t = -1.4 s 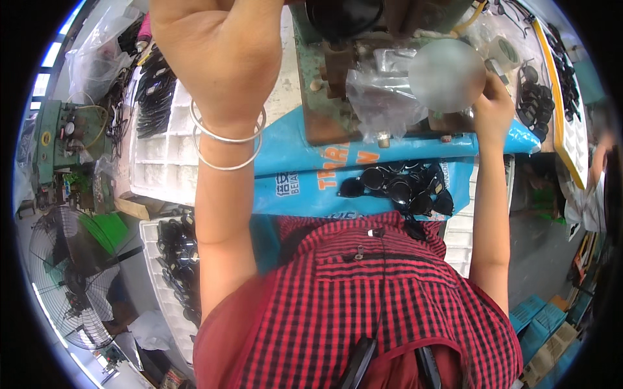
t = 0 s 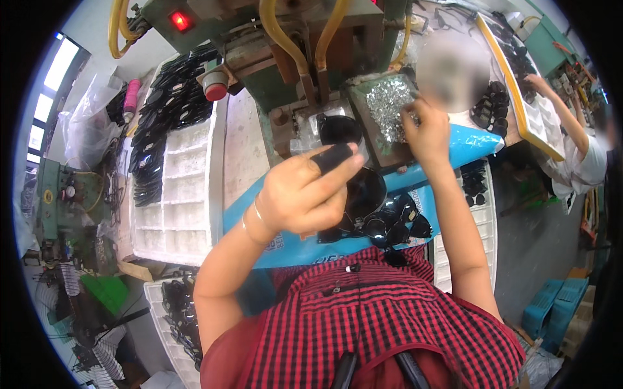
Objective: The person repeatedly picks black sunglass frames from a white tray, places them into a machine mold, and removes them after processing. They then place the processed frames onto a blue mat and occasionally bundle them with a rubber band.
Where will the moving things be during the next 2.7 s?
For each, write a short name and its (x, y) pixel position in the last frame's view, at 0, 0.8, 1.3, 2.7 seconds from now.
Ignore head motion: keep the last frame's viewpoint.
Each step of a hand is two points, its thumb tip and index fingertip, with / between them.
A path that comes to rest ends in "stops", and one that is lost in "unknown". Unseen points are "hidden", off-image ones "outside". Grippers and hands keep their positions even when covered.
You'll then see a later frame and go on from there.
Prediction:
left hand: (329, 178)/(343, 175) (297, 238)/(286, 240) (303, 217)/(301, 215) (417, 168)/(414, 161)
right hand: (405, 115)/(409, 111) (406, 123)/(400, 106) (379, 118)/(375, 108) (439, 188)/(439, 179)

